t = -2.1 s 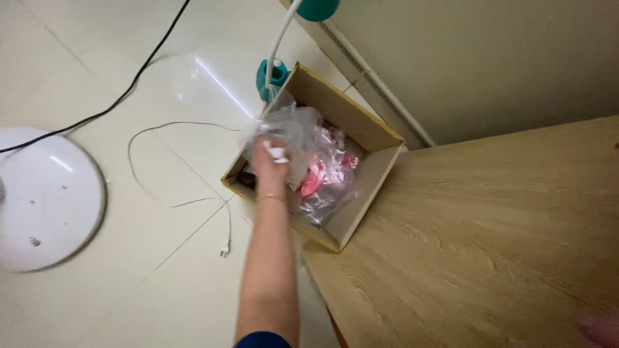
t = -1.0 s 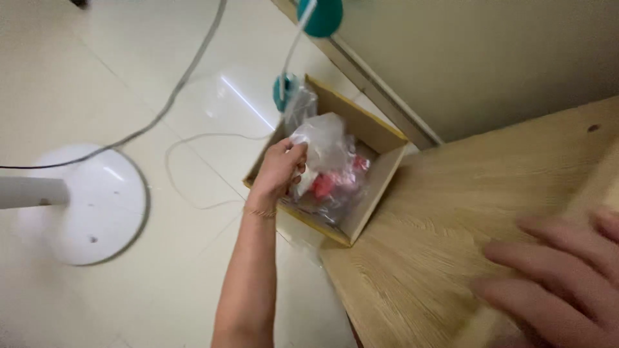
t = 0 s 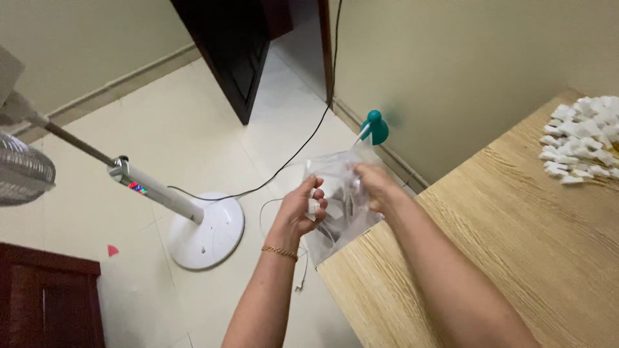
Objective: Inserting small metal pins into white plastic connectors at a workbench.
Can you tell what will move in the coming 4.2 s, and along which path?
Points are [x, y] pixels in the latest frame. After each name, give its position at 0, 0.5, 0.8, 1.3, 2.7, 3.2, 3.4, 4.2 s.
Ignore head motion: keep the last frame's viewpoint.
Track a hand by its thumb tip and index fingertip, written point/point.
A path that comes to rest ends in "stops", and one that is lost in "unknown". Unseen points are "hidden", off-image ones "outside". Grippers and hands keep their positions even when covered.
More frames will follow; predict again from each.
left hand: [311, 174]/[317, 180] [313, 185]/[328, 192] [326, 206]/[300, 196] [310, 211]/[302, 197] outside outside outside outside
right hand: [354, 167]/[352, 167] [361, 164]/[357, 168] [367, 166]/[361, 168] [359, 168]/[365, 158] outside outside outside outside

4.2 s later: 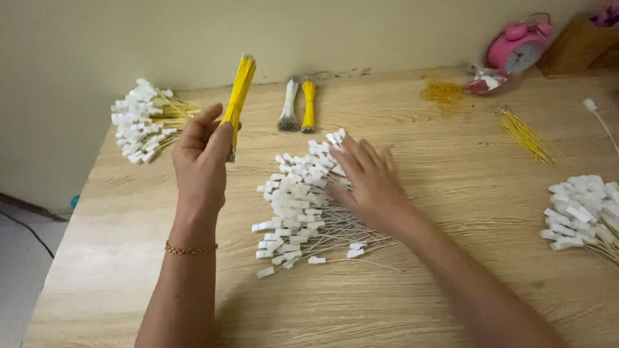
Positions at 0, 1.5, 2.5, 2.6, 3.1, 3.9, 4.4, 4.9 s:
pile of white wires with connectors: [311, 205] [281, 193] stops
thick bundle of yellow wires: [237, 104] [280, 130] [278, 134] [265, 125] [291, 136] [273, 122] [284, 134] [272, 123]
left hand: [229, 124]/[219, 105] [295, 166]/[302, 145] [287, 159]/[286, 141] [277, 154]/[272, 133] [287, 163]/[289, 139] [278, 148]/[284, 124] [285, 160]/[292, 133] [275, 150]/[284, 117]
right hand: [323, 195]/[329, 155] [300, 140]/[299, 151] [304, 162]/[309, 165] [303, 162]/[309, 155] [350, 102]/[336, 108] [298, 145]/[297, 145] [346, 106]/[344, 111] [308, 150]/[302, 136]

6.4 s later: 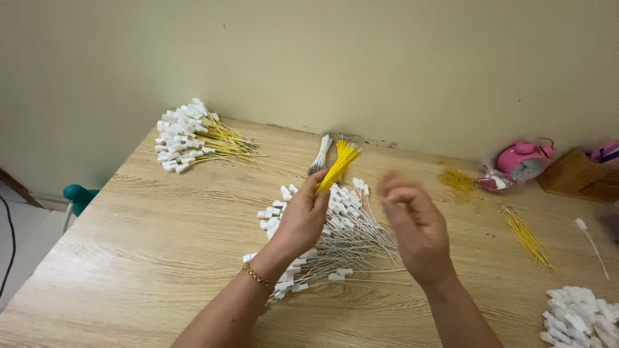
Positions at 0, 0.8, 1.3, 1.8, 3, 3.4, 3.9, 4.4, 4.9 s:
pile of white wires with connectors: [321, 234] [321, 234] [321, 234] [321, 234] [321, 205] [328, 206] [330, 208] [305, 209] [305, 209]
thick bundle of yellow wires: [336, 169] [400, 299] [398, 287] [397, 291] [461, 257] [467, 262] [478, 278] stops
small bunch of yellow pinned wires: hidden hidden hidden hidden hidden hidden [500, 220] [485, 195] [437, 192]
left hand: [330, 196]/[332, 175] [371, 308]/[392, 293] [378, 296]/[384, 255] [387, 307]/[380, 264] [318, 252]/[328, 230] [303, 240]/[310, 222] [318, 210]/[323, 197] [367, 177]/[370, 177] [359, 192]/[358, 189]
right hand: [386, 203]/[386, 203] [426, 196]/[426, 196] [411, 267]/[398, 225] [411, 310]/[396, 269] [459, 263]/[459, 247] [469, 258]/[468, 254] [495, 227]/[495, 218] [469, 200]/[471, 196] [424, 194]/[420, 197]

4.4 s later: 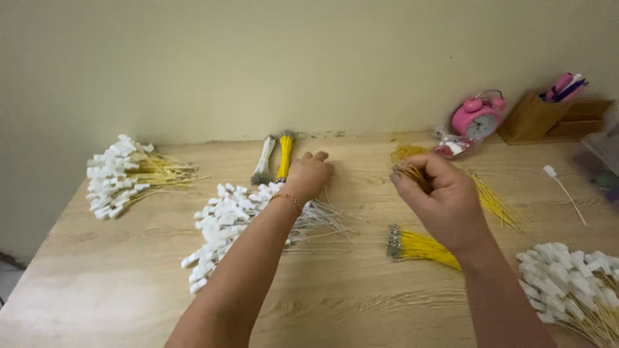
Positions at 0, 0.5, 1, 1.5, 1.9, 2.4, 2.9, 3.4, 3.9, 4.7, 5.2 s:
small bunch of yellow pinned wires: [411, 174] [362, 181] [354, 188] [311, 240] [315, 239] [314, 233] [324, 232] [320, 230] [314, 241] [299, 249] [298, 256]
single white connector with wire: hidden hidden hidden [285, 235] [285, 235] [291, 240] [279, 279] outside stops
single white connector with wire: hidden hidden hidden hidden hidden hidden hidden [209, 287] [196, 300] [274, 254] [273, 259]
left hand: [324, 171]/[328, 170] [319, 188]/[317, 186] [303, 170]/[310, 166] [267, 224]/[285, 223] [265, 224]/[285, 223] [271, 228]/[288, 227] [272, 274]/[280, 272] [210, 297]/[210, 286] [205, 303]/[199, 298] [265, 264]/[271, 252] [267, 259]/[274, 256]
right hand: [397, 182]/[398, 178] [349, 186]/[347, 190] [337, 195]/[333, 192] [307, 244]/[306, 245] [313, 246]/[311, 247] [304, 247]/[305, 245] [328, 227]/[317, 233] [319, 241]/[316, 237] [310, 250]/[306, 248] [294, 257]/[287, 249] [291, 265]/[287, 256]

